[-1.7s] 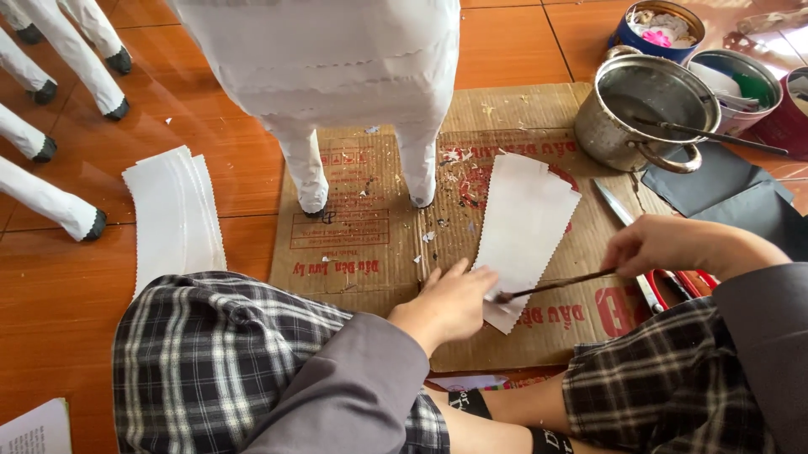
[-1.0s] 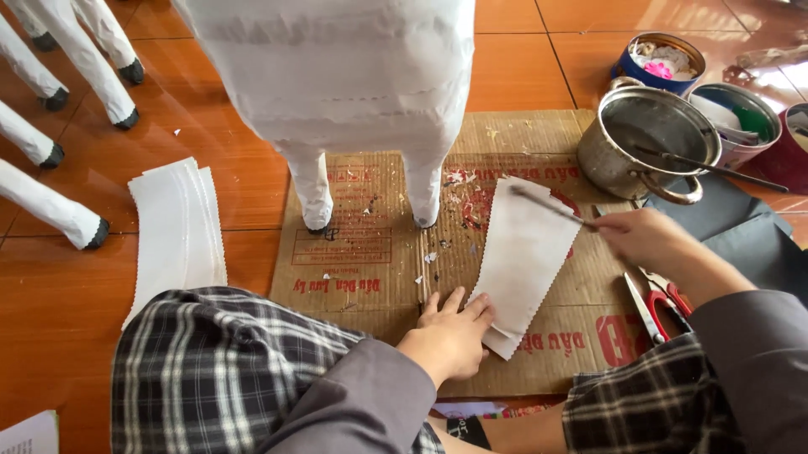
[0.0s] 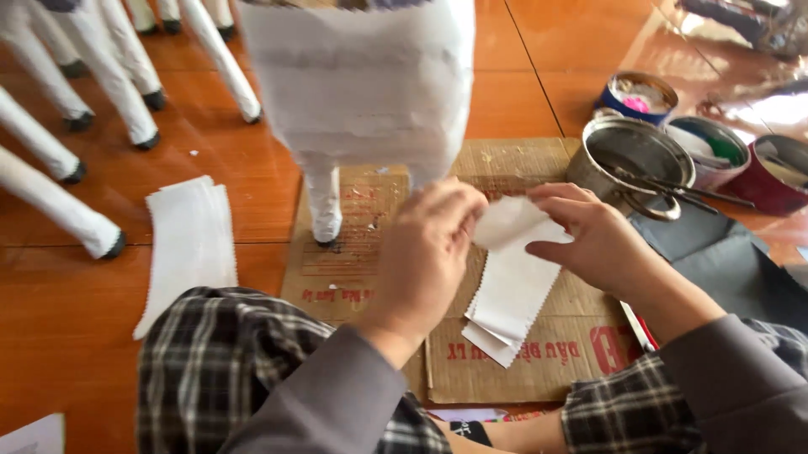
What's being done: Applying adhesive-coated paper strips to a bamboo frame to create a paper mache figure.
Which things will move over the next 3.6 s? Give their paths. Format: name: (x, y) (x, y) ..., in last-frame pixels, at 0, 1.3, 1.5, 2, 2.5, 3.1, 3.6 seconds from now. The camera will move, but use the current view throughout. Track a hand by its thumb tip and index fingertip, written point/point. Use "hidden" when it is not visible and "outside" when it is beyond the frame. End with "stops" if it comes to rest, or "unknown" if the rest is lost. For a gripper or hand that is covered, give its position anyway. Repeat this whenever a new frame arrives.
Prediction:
white serrated paper strip: (511, 221) (402, 14) (404, 5) (403, 13) (394, 4) outside outside
left hand: (477, 215)/(483, 211) outside/(242, 22) outside/(258, 16) outside/(258, 19) outside/(275, 16) (231, 6)/(263, 3) outside
right hand: (537, 254)/(522, 216) outside outside/(496, 26) (520, 19)/(503, 55) outside/(481, 8) (526, 15)/outside (470, 3)/outside

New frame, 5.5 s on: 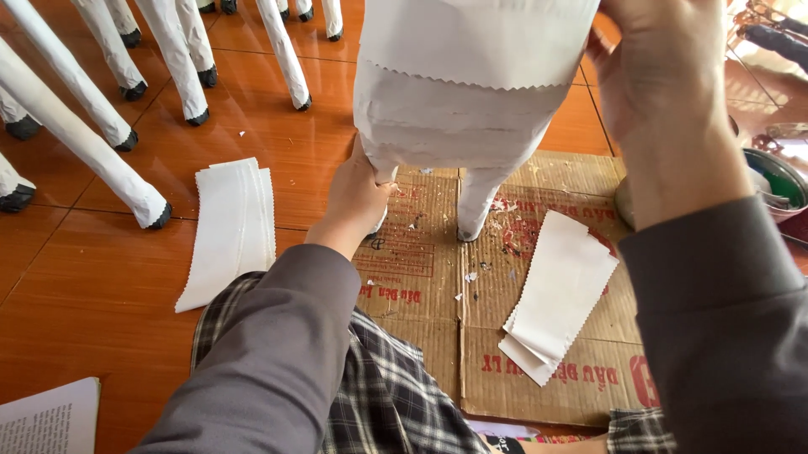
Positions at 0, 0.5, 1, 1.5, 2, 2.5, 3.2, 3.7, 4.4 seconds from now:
white serrated paper strip: (473, 38) (476, 30) (482, 28) (482, 38) (469, 39) (462, 38) (471, 30) (475, 24) (472, 60)
left hand: (386, 179)/(377, 134) (387, 184)/(373, 134) (386, 184)/(373, 132) (383, 182)/(375, 142) (384, 184)/(375, 141) (386, 185)/(374, 135) (388, 186)/(370, 128) (387, 187)/(372, 136) (393, 188)/(362, 141)
right hand: outside outside (624, 34)/(614, 33) (677, 53)/(662, 68) (629, 40)/(617, 58) (599, 25)/outside (640, 49)/outside outside (595, 126)/(549, 100)

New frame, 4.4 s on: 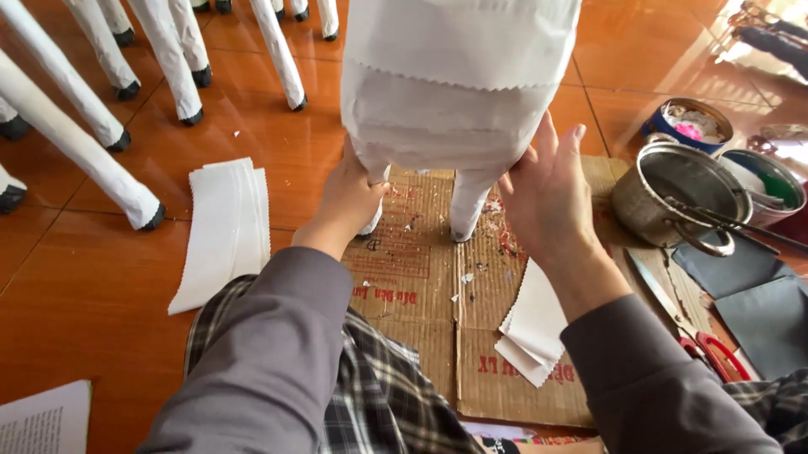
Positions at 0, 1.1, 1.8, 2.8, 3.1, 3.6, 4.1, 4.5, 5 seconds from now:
long thin glue brush: (720, 227) (717, 200) (685, 220) (582, 331) (608, 344) (622, 264) (630, 257) (658, 294) (760, 222)
white serrated paper strip: (534, 318) (534, 318) (534, 318) (534, 318) (534, 318) (534, 318) (534, 318) (534, 318) (572, 277)
left hand: (387, 185)/(356, 138) (512, 341)/(503, 333) (490, 327)/(520, 313) (490, 332)/(520, 315) (498, 353)/(522, 334) (521, 378)/(522, 333) (521, 377)/(522, 333) (519, 373)/(519, 335) (543, 304)/(535, 308)
right hand: (586, 120)/(541, 96) (752, 219)/(718, 204) (709, 246)/(688, 257) (644, 332)/(629, 332) (668, 341)/(650, 340) (657, 287)/(643, 291) (658, 283)/(641, 294) (666, 295)/(649, 302) (738, 222)/(710, 209)

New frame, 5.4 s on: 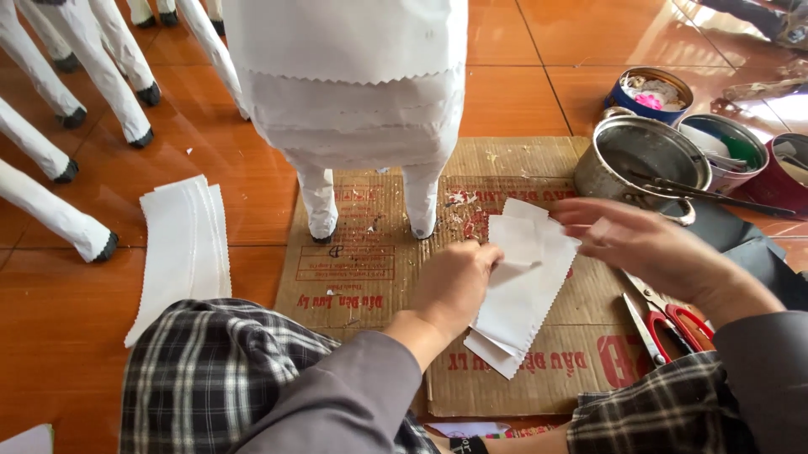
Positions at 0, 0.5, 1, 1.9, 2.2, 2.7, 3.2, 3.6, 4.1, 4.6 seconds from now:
long thin glue brush: (707, 195) (707, 195) (707, 195) (707, 195) (707, 195) (707, 195) (707, 195) (707, 195) (707, 195) (669, 181)
white serrated paper strip: (528, 252) (482, 200) outside outside outside outside outside outside outside (342, 7)
left hand: (489, 260)/(500, 262) (357, 189)/(359, 159) outside/(9, 59) outside outside/(210, 25) outside/(227, 37) outside/(282, 48) outside outside (435, 299)/(440, 277)
right hand: (595, 228)/(567, 205) (562, 245)/(550, 207) outside outside outside/(462, 3) outside/(446, 14) outside outside outside (667, 193)/(665, 179)

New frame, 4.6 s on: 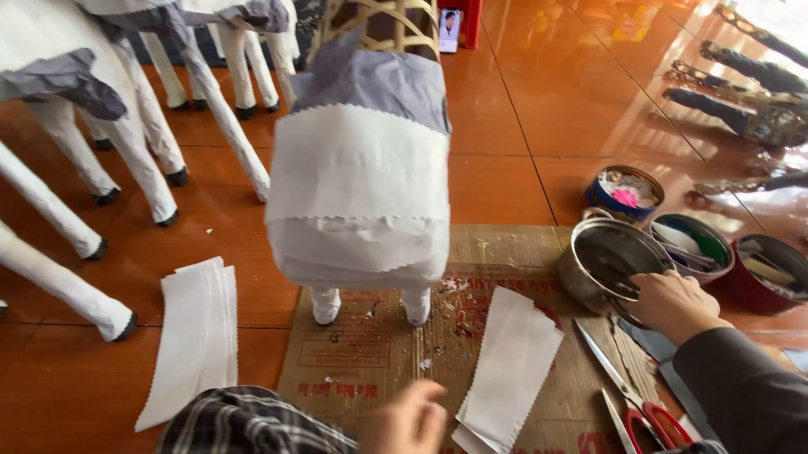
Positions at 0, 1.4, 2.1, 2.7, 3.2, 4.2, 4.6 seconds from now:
long thin glue brush: (638, 290) (557, 329) (549, 427) (547, 333) (568, 339) (674, 310) (674, 310)
white serrated paper strip: (509, 366) (509, 366) (509, 366) (509, 366) (509, 366) (521, 347) (562, 270)
left hand: (428, 408)/(433, 385) (489, 444)/(482, 427) (464, 450)/(488, 417) outside/(484, 425) outside/(486, 421) (508, 345)/(508, 346) (560, 263)/(560, 264)
right hand: (635, 305)/(634, 289) (594, 354)/(580, 346) (600, 426)/(590, 426) (581, 357)/(569, 354) (601, 367)/(586, 366) (518, 392)/(505, 392) (508, 396)/(500, 383)

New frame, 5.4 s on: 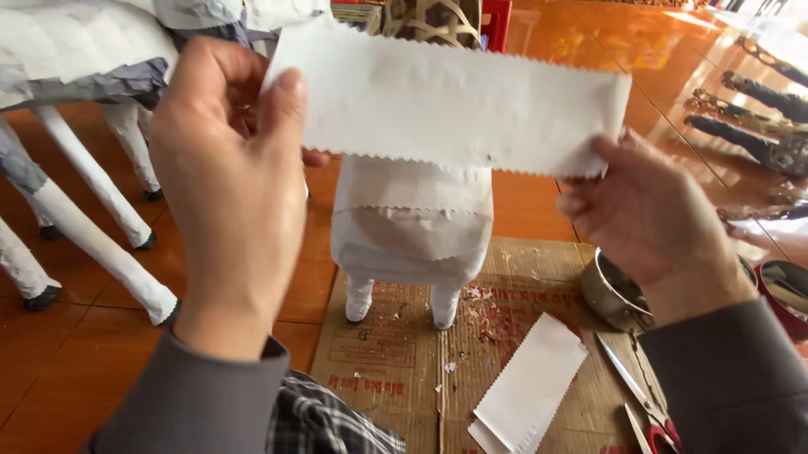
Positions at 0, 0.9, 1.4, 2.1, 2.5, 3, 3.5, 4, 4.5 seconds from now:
long thin glue brush: (696, 320) (696, 320) (696, 320) (696, 320) (696, 320) (660, 310) (650, 322) (608, 352) (573, 366)
white serrated paper strip: (448, 103) (427, 138) (422, 139) (425, 128) (423, 126) (420, 138) stops
white serrated paper strip: (530, 381) (530, 381) (530, 381) (530, 381) (530, 381) (530, 381) (530, 381) (519, 357) (520, 360)
left hand: (302, 74)/(287, 91) (299, 152)/(312, 122) (340, 165)/(359, 144) (337, 152)/(360, 136) (344, 149)/(368, 145) (458, 391)/(466, 378) (511, 426)/(501, 389) (522, 424)/(506, 388) (497, 409)/(505, 398)
right hand: (609, 144)/(597, 138) (548, 155)/(531, 173) (490, 175)/(486, 186) (504, 152)/(499, 125) (518, 143)/(476, 149) (659, 329)/(662, 329) (660, 357)/(671, 354) (618, 352)/(604, 358) (624, 388)/(618, 393)

